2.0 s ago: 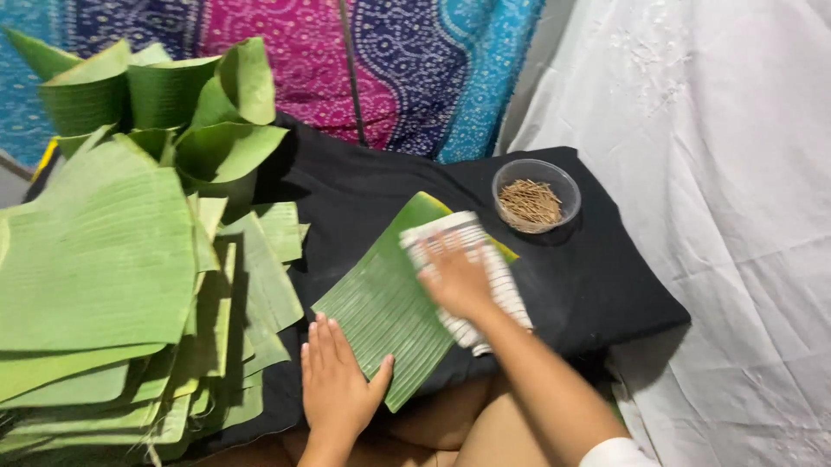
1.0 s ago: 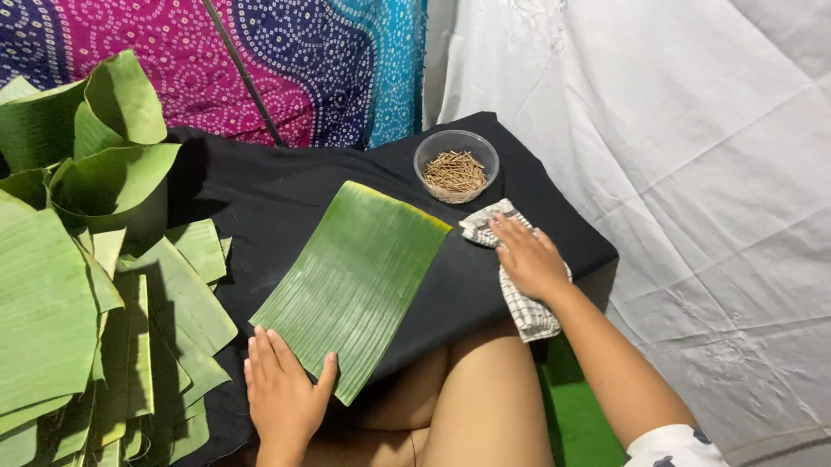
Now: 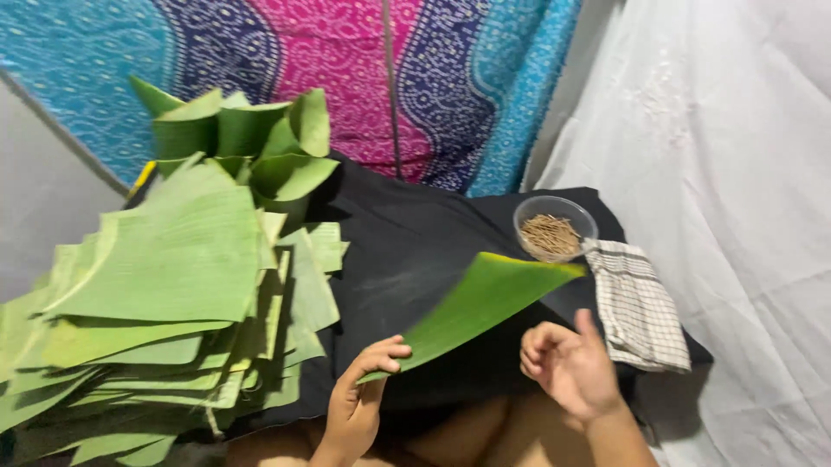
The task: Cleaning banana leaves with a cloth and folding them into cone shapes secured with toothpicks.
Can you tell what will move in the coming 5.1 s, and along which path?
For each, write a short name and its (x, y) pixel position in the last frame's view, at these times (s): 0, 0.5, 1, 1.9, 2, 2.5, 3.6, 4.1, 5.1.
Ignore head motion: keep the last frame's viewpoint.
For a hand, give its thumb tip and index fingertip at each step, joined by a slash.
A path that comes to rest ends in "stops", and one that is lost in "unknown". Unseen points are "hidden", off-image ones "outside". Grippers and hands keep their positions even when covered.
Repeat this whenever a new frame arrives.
yellow-edged banana leaf: (475, 307) (464, 345) (437, 317) (446, 355) (443, 352) (444, 362) (463, 392) (466, 389) (448, 321)
left hand: (389, 374)/(398, 373) (343, 337)/(339, 330) (331, 306)/(343, 296) (366, 328)/(361, 315) (373, 335)/(364, 318) (368, 331)/(351, 312) (414, 427)/(413, 386) (420, 438)/(400, 433) (404, 355)/(439, 404)
right hand: (587, 308)/(544, 349) (617, 278)/(533, 318) (556, 301)/(528, 292) (468, 362)/(466, 355) (467, 361)/(465, 353) (439, 354)/(483, 380) (483, 394)/(482, 389) (492, 392)/(484, 399) (438, 371)/(434, 351)

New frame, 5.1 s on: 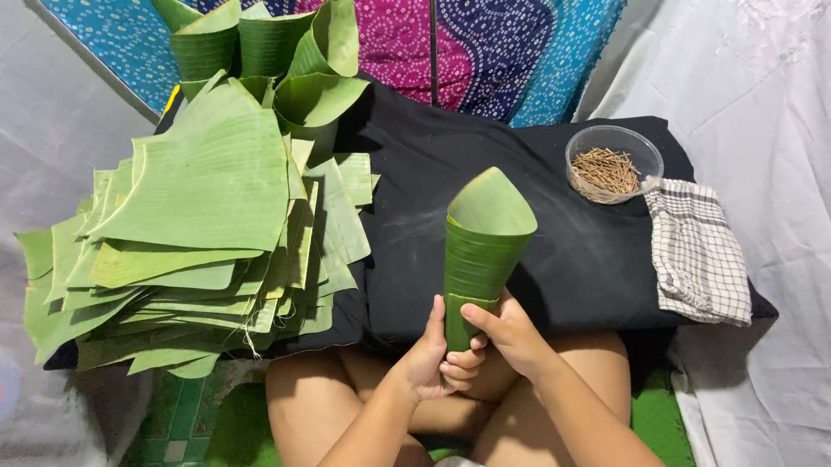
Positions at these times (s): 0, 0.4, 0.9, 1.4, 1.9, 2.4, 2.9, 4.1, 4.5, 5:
yellow-edged banana leaf: (480, 259) (490, 254) (462, 157) (461, 140) stops
left hand: (434, 294)/(470, 342) (453, 308)/(475, 317) (444, 202)/(469, 215) (453, 182)/(476, 190) stops
right hand: (469, 310)/(465, 290) (470, 307)/(454, 292) (500, 252)/(498, 240) (617, 170)/(607, 161) (589, 179)/(588, 178) (592, 169)/(587, 161) (576, 178)/(576, 178) (603, 144)/(610, 132) (610, 139)/(612, 131) (606, 145)/(611, 130)

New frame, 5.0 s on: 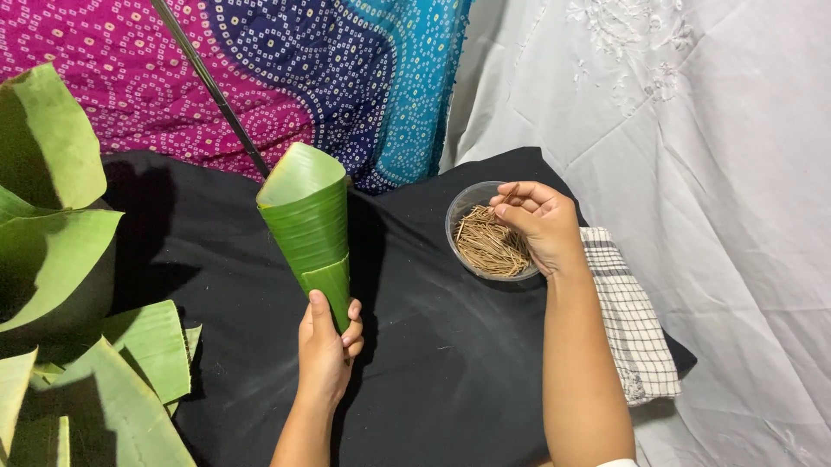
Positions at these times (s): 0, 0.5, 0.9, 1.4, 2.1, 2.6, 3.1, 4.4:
yellow-edged banana leaf: (312, 231) (312, 232) (312, 232) (321, 226) (334, 227) (337, 222) (337, 223) (349, 224)
wooden toothpick: (501, 200) (500, 201) (493, 205) (488, 191) (363, 282) (366, 280) (363, 282) (376, 279)
left hand: (313, 290)/(346, 282) (312, 290)/(347, 282) (312, 290)/(348, 282) (320, 287)/(350, 284) (320, 280)/(359, 279) (326, 284)/(360, 278) (329, 285)/(361, 280) (349, 296)/(364, 280)
right hand: (501, 209)/(503, 188) (501, 208)/(505, 191) (503, 204)/(508, 197) (498, 202)/(502, 200) (370, 278)/(372, 278) (373, 279)/(374, 276) (372, 280)/(372, 279) (381, 270)/(376, 279)

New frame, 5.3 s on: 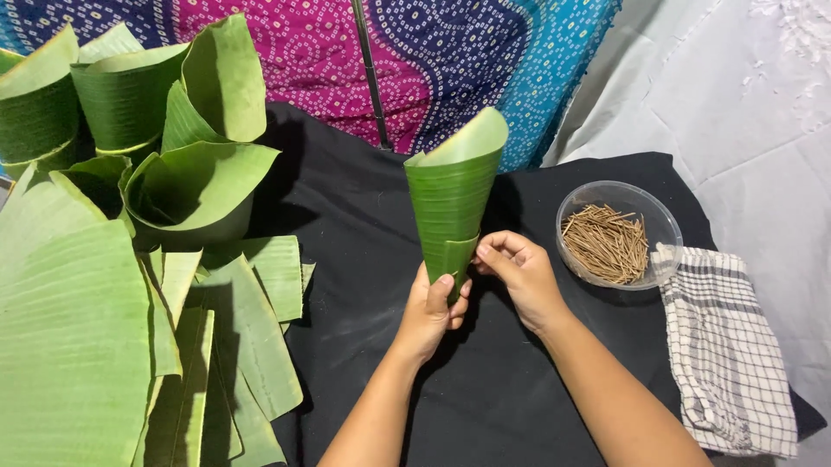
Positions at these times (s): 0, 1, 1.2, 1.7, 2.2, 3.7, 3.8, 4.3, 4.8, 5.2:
yellow-edged banana leaf: (451, 205) (447, 203) (441, 198) (480, 201) (497, 212) (547, 273) (549, 277) (496, 222) (455, 210) (453, 208)
wooden toothpick: (474, 258) (463, 270) (480, 266) (524, 257) hidden hidden hidden hidden hidden (476, 255)
left hand: (448, 272)/(455, 258) (465, 281)/(452, 258) (461, 278)/(449, 263) (464, 296)/(435, 242) (467, 300)/(447, 246) (494, 340)/(499, 328) (500, 339)/(494, 348) (465, 284)/(484, 304) (435, 263)/(468, 272) (435, 258)/(473, 268)
right hand: (479, 248)/(476, 246) (463, 262)/(464, 263) (483, 244)/(478, 249) (531, 245)/(561, 202) (541, 244)/(545, 237) (586, 263)/(580, 277) (591, 266)/(585, 279) (648, 225)/(622, 187) (512, 247)/(514, 223) (484, 255)/(491, 248)

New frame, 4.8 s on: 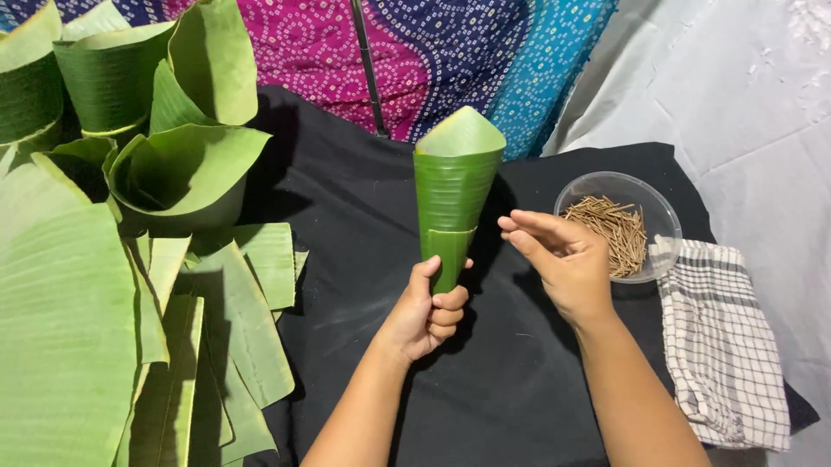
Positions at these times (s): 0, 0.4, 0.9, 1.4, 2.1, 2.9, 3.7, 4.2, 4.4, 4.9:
yellow-edged banana leaf: (454, 200) (452, 198) (460, 196) (464, 196) (465, 197) (463, 197) (461, 194) (461, 196) (461, 195) (483, 196)
wooden toothpick: hidden (476, 247) (472, 245) (467, 255) (467, 262) (460, 264) (458, 260) (457, 260) (457, 257) (467, 265)
left hand: (433, 254)/(467, 264) (433, 249)/(472, 260) (434, 248)/(478, 261) (437, 251)/(472, 260) (436, 252)/(471, 261) (436, 253)/(464, 262) (429, 249)/(466, 267) (405, 238)/(452, 290) (407, 236)/(445, 293) (455, 277)/(468, 284)
right hand: (512, 239)/(514, 214) (483, 247)/(490, 239) (489, 245)/(499, 242) (477, 255)/(487, 255) (474, 258)/(481, 261) (467, 260)/(470, 264) (463, 259)/(466, 253) (465, 253)/(467, 248) (463, 250)/(462, 245) (472, 257)/(475, 256)

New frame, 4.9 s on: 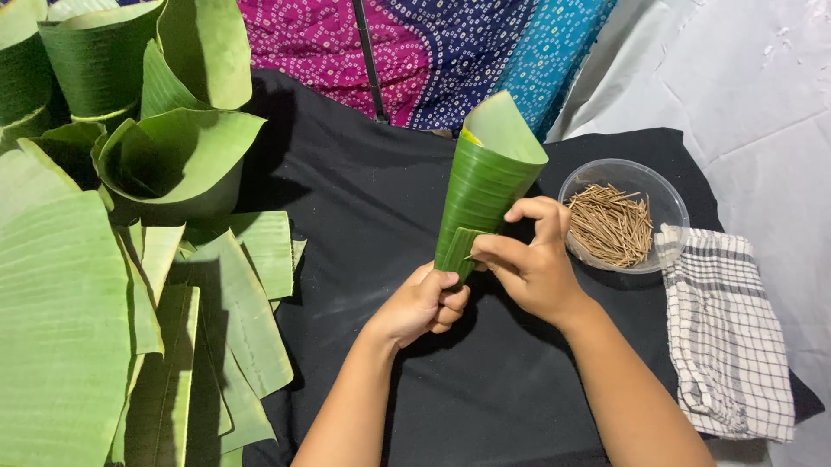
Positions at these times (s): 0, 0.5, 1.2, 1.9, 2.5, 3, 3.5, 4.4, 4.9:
yellow-edged banana leaf: (487, 187) (476, 195) (476, 197) (471, 203) (472, 200) (483, 179) (489, 174) (474, 274) (479, 293)
wooden toothpick: (470, 257) (468, 251) (475, 241) (471, 243) (468, 247) (464, 237) (462, 232) hidden hidden
left hand: (457, 270)/(470, 277) (449, 262)/(467, 280) (450, 250)/(461, 247) (449, 253)/(468, 236) (450, 256)/(467, 223) (472, 267)/(456, 229) (468, 254)/(434, 213) (456, 263)/(438, 245) (459, 262)/(446, 246)
right hand: (475, 249)/(478, 248) (477, 244)/(478, 244) (480, 235)/(477, 233) (478, 238)/(475, 236) (472, 245)/(472, 240) (470, 244)/(467, 231) (468, 241)/(462, 225) (471, 261)/(462, 244) (469, 269)/(453, 250)

